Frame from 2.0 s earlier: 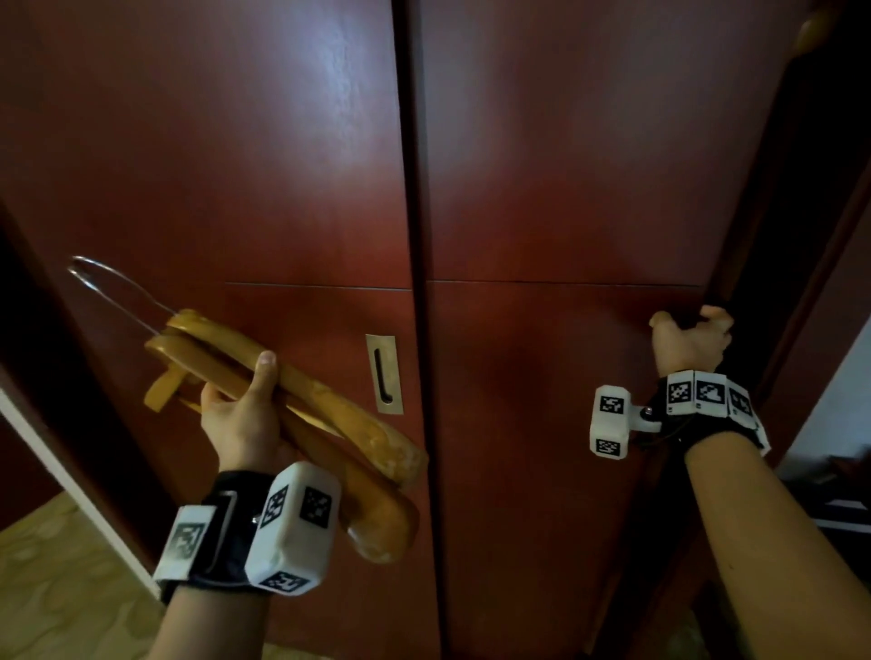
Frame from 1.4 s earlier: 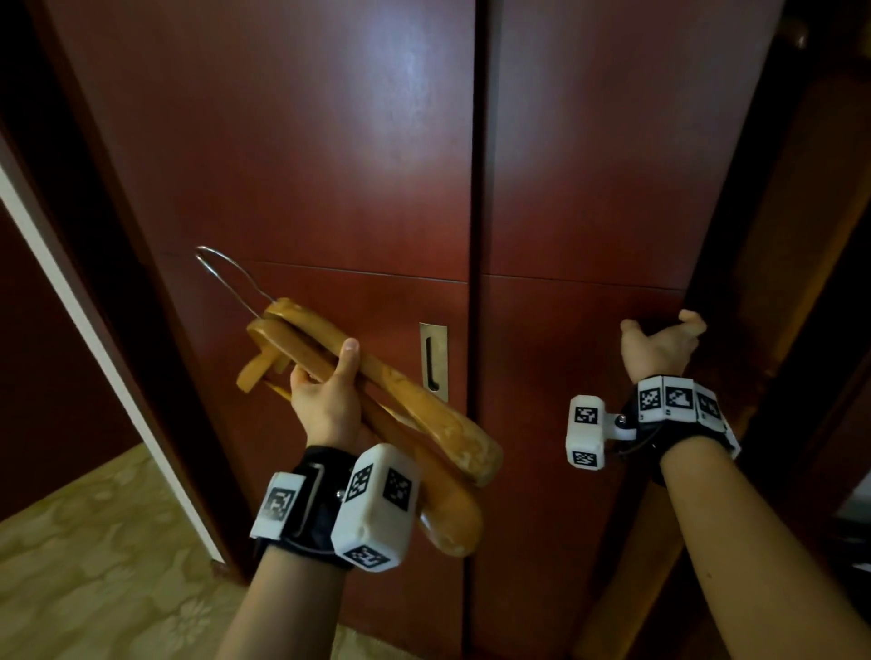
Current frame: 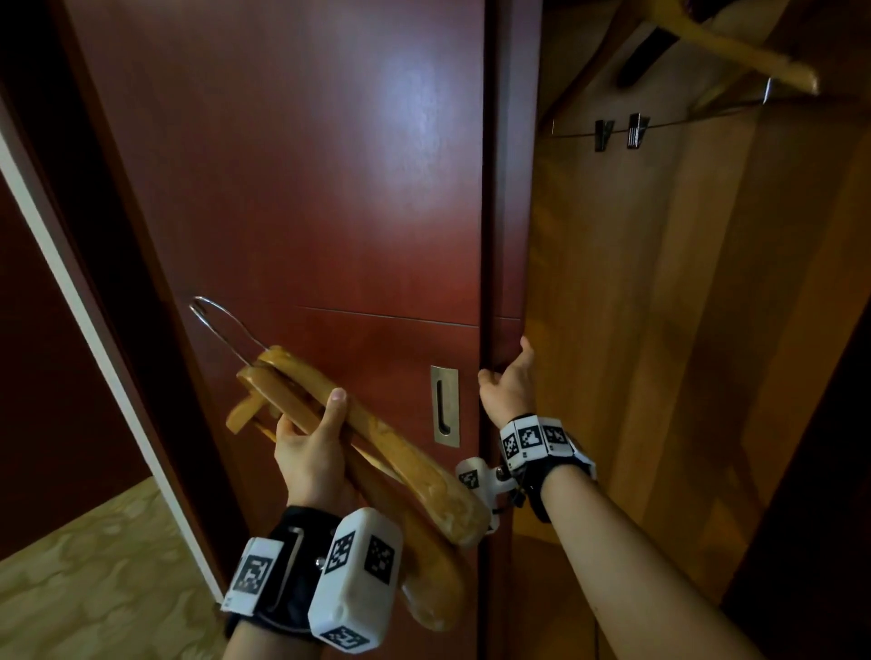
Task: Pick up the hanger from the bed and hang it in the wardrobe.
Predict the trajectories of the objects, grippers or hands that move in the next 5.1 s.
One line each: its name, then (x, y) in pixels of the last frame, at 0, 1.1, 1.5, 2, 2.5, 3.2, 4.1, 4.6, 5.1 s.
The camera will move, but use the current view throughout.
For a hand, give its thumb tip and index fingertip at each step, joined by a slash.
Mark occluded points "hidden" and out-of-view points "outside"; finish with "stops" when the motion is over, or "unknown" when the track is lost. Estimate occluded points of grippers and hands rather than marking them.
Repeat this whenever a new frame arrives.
worn pale wooden hanger: (357, 419) (365, 450) (418, 528) outside outside (723, 143) (642, 10) outside (654, 23)
glossy orange-brown wooden hanger: (333, 446) (347, 465) (415, 495) (646, 532) (623, 444) (579, 345) (583, 248) (580, 247) (574, 251)
left hand: (340, 388)/(331, 393) (360, 407)/(353, 409) (439, 440)/(431, 435) (712, 516)/(690, 488) (672, 391)/(662, 406) (582, 303)/(599, 337) (579, 226)/(591, 227) (576, 225)/(588, 226) (570, 225)/(581, 227)
right hand: (482, 373)/(524, 339) (431, 403)/(439, 417) (429, 514)/(439, 527) (702, 624)/(687, 590) (734, 446)/(710, 445) (652, 165)/(649, 192) (611, 7)/(607, 37) outside (634, 12)/(624, 41)

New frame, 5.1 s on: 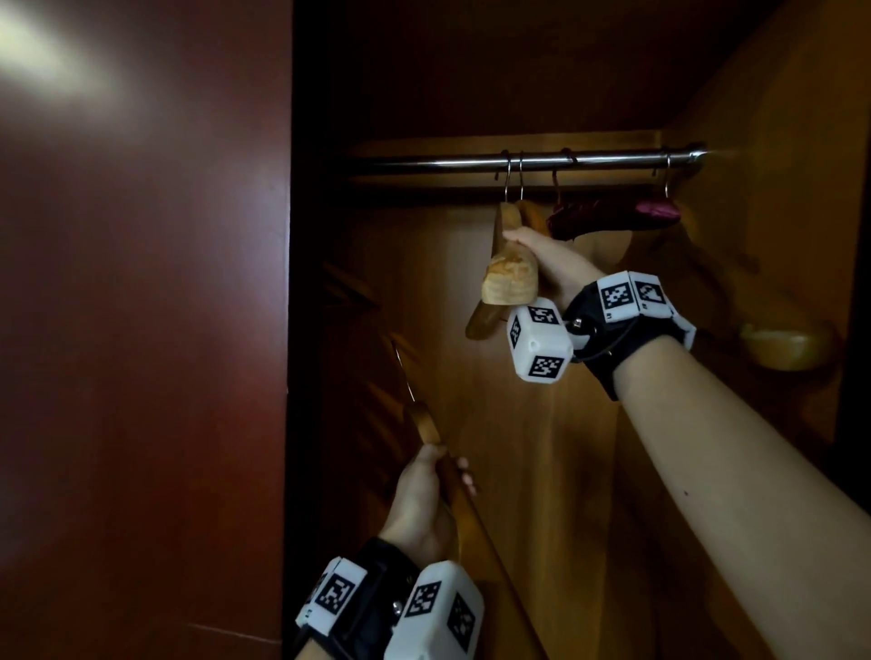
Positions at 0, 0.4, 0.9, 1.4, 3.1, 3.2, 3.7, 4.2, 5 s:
worn pale wooden hanger: (506, 259) (496, 279) stops
glossy orange-brown wooden hanger: (452, 483) (462, 496) (464, 472) (466, 448) (440, 285) (440, 274) (445, 244) (459, 266) (476, 287)
left hand: (446, 446)/(460, 451) (451, 441)/(459, 444) (453, 426)/(468, 437) (446, 412)/(474, 422) (442, 423)/(457, 453) (423, 443)/(445, 436) (411, 434)/(435, 435) (411, 438)/(437, 444) (435, 460)/(465, 471)
right hand: (498, 229)/(492, 252) (552, 273)/(517, 298) (452, 505)/(455, 504) (444, 449)/(461, 450) (416, 269)/(419, 285) (422, 261)/(426, 273) (432, 231)/(436, 240) (445, 259)/(461, 275) (527, 367)/(495, 394)

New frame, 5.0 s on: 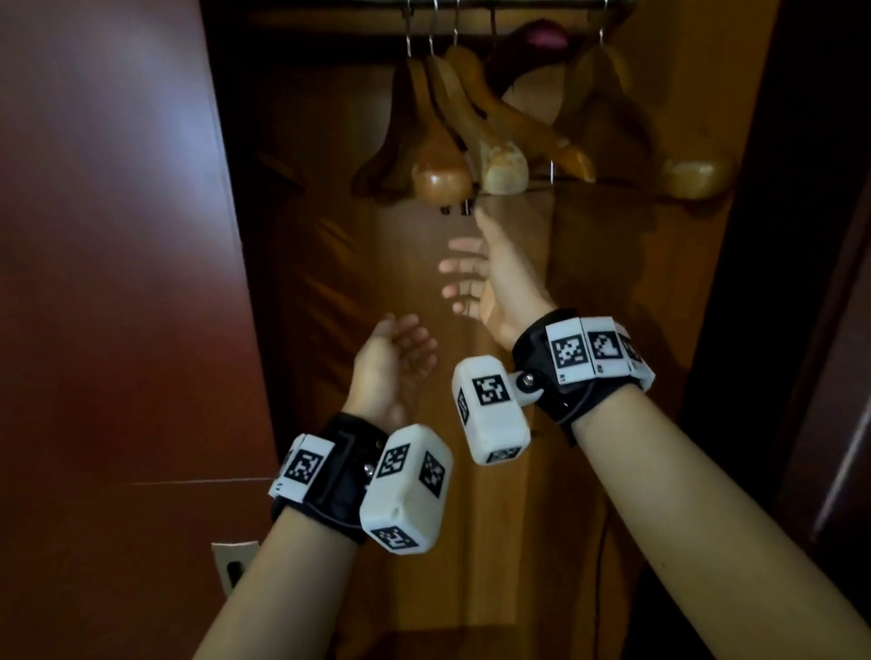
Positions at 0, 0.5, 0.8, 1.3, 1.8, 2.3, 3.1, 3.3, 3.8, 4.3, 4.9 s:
left hand: (394, 318)/(423, 323) (577, 447)/(604, 455) outside unknown
right hand: (476, 216)/(446, 249) (670, 426)/(645, 458) outside unknown

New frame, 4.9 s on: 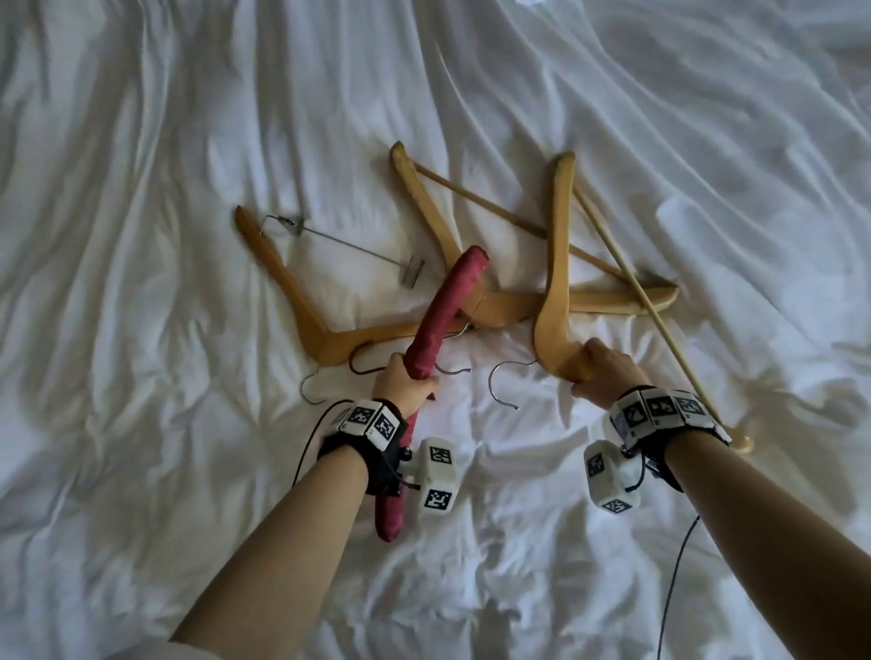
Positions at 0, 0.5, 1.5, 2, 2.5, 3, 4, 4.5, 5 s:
pink padded hanger: (415, 370) (380, 366) (380, 355) (380, 355) (380, 355) (380, 355) hidden hidden hidden
light wooden hanger with crossbar: (565, 333) (554, 322) (537, 288) (637, 311) (633, 385) outside hidden hidden hidden
light wooden hanger with crossbar: (490, 297) (490, 297) (486, 284) (537, 302) (515, 353) outside hidden hidden hidden
left hand: (435, 381)/(416, 368) (390, 383)/(377, 367) (454, 316)/(468, 331) (529, 289)/(551, 329) unknown
right hand: (575, 392)/(585, 365) (558, 372)/(568, 360) (557, 323)/(554, 303) (591, 336)/(603, 316) (482, 564)/(522, 427) outside unknown

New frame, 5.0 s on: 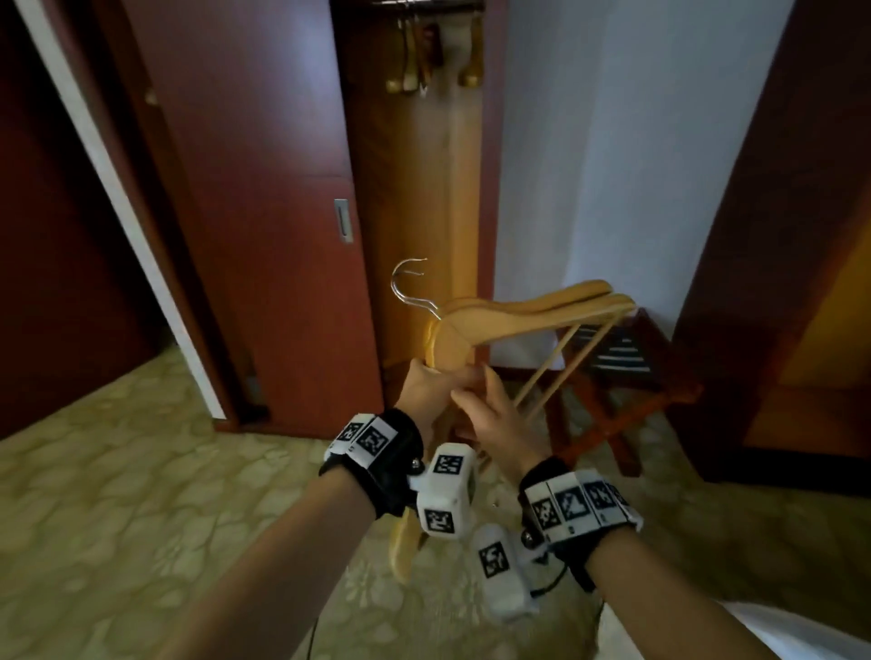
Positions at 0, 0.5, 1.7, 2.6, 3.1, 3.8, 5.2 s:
light wooden hanger with crossbar: (456, 313) (346, 279) (400, 194) (393, 148) (391, 139) (390, 130) (395, 128)
light wooden hanger with crossbar: (463, 340) (339, 271) (415, 176) (432, 99) (427, 79) (424, 62) (428, 54)
left hand: (493, 373)/(457, 372) (384, 291)/(369, 302) (403, 186)/(412, 197) (395, 139)/(400, 147) (394, 130)/(398, 137) (394, 118)/(399, 127) (398, 117)/(404, 124)
right hand: (448, 384)/(456, 362) (341, 329)/(366, 288) (417, 196)/(422, 197) (448, 89)/(445, 99) (444, 69)/(448, 73) (442, 53)/(447, 53) (449, 42)/(446, 50)

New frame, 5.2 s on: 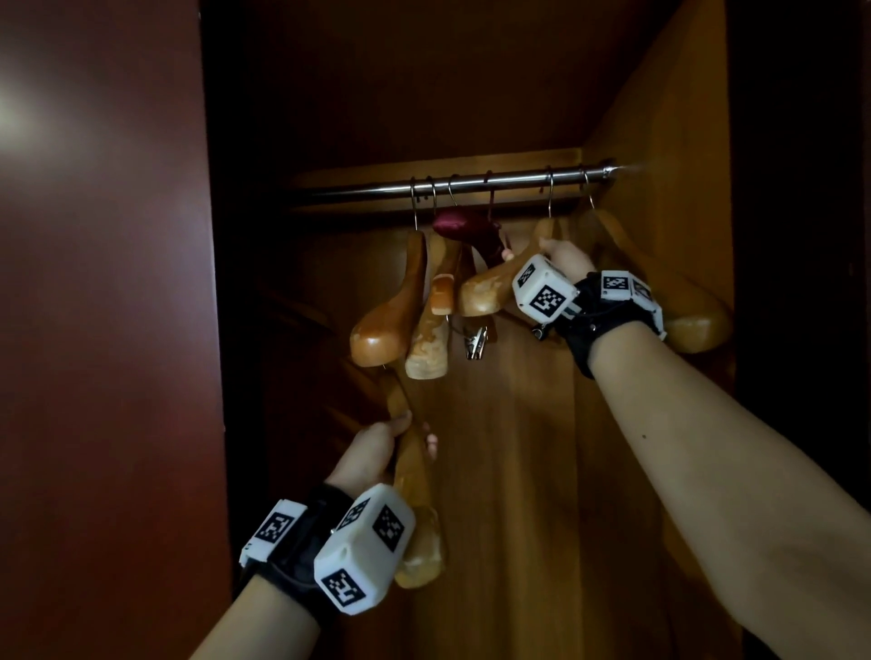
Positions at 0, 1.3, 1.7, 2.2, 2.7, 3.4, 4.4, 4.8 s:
glossy orange-brown wooden hanger: (403, 302) (403, 302) (403, 302) (403, 302) (431, 297) (407, 256) stops
light wooden hanger with crossbar: (408, 442) (407, 460) (399, 467) (408, 472) (397, 429) (363, 284) (385, 262) (390, 272)
light wooden hanger with crossbar: (524, 265) (560, 287) stops
left hand: (416, 412)/(433, 429) (405, 427)/(417, 451) (390, 423)/(367, 413) (349, 359)/(275, 327) (389, 378)/(409, 332) (323, 362)/(338, 346) (306, 345)/(327, 339) (310, 355)/(332, 351)
right hand: (544, 245)/(529, 262) (400, 453)/(400, 474) (390, 488)/(408, 457) (397, 464)/(418, 435) (382, 416)/(397, 403) (356, 273)/(346, 293) (382, 256)/(377, 259) (390, 258)/(383, 268)

